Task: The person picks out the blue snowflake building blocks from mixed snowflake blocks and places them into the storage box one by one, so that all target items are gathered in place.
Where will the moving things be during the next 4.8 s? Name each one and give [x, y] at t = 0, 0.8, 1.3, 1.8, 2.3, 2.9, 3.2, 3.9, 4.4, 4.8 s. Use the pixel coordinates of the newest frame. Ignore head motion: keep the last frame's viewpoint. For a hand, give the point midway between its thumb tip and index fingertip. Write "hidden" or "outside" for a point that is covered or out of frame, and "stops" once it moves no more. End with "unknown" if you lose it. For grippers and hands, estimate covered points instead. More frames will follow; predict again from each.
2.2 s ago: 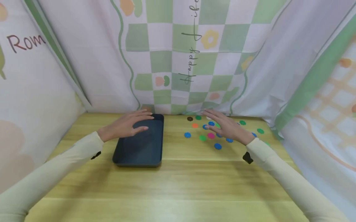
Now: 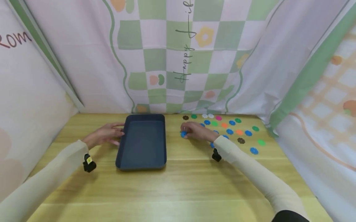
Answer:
dark blue storage tray: [142, 142] [147, 142] [149, 142] [154, 142] stops
blue snowflake block: [184, 134] [183, 124] [176, 122] [161, 120] [145, 123] [141, 125] stops
left hand: [132, 129] [136, 128] [139, 127] [142, 127] stops
right hand: [190, 135] [193, 122] [186, 120] [171, 118] [154, 122] [152, 123] [155, 121] [178, 115] [196, 117] [207, 119]

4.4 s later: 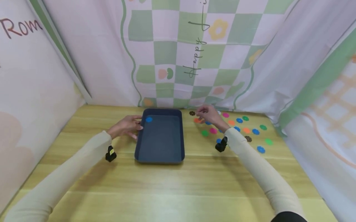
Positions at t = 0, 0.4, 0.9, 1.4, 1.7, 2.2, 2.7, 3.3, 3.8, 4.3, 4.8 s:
blue snowflake block: [208, 123] [208, 123] [208, 123] [208, 123] [208, 122] [208, 121] [200, 117] [183, 113] [167, 117] [156, 127] [149, 128]
right hand: [204, 113] [215, 116] [218, 117] [217, 122] [216, 123] [215, 122] [209, 115] [194, 112] [178, 117] [167, 126] [159, 128]

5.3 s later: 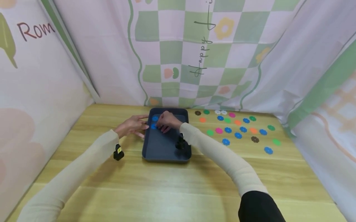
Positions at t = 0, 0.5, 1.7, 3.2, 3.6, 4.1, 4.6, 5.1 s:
blue snowflake block: [228, 130] [228, 130] [228, 130] [227, 129] [227, 130] [223, 123] [215, 116] [203, 113]
right hand: [165, 126] [173, 121] [219, 115] [235, 130] [237, 128] [233, 122] [224, 116] [213, 112]

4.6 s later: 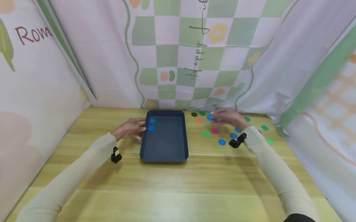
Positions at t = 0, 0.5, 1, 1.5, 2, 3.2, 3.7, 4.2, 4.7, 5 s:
blue snowflake block: [210, 117] [199, 115] [182, 116] [168, 120] [159, 128] [150, 136] stops
right hand: [220, 117] [209, 113] [192, 114] [178, 118] [168, 127] [160, 135] [164, 129] [172, 120] [186, 115] [198, 114]

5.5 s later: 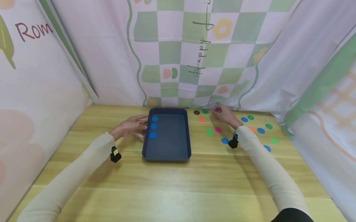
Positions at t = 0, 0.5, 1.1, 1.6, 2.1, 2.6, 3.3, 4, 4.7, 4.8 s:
blue snowflake block: [219, 117] [219, 117] [218, 117] [218, 118] [208, 115] [187, 115] [168, 124] [153, 139] [152, 145] [152, 145]
right hand: [219, 113] [229, 114] [226, 118] [227, 118] [215, 115] [197, 113] [177, 123] [163, 137] [163, 142] [162, 142]

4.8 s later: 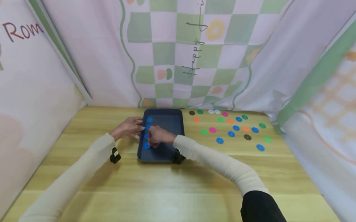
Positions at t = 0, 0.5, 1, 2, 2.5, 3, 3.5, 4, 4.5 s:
blue snowflake block: [220, 141] [220, 141] [220, 141] [220, 141] [220, 141] [220, 141] [219, 141] [218, 141] [211, 135]
right hand: [157, 143] [156, 143] [158, 141] [188, 124] [210, 124] [227, 130] [226, 140] [226, 142] [219, 137]

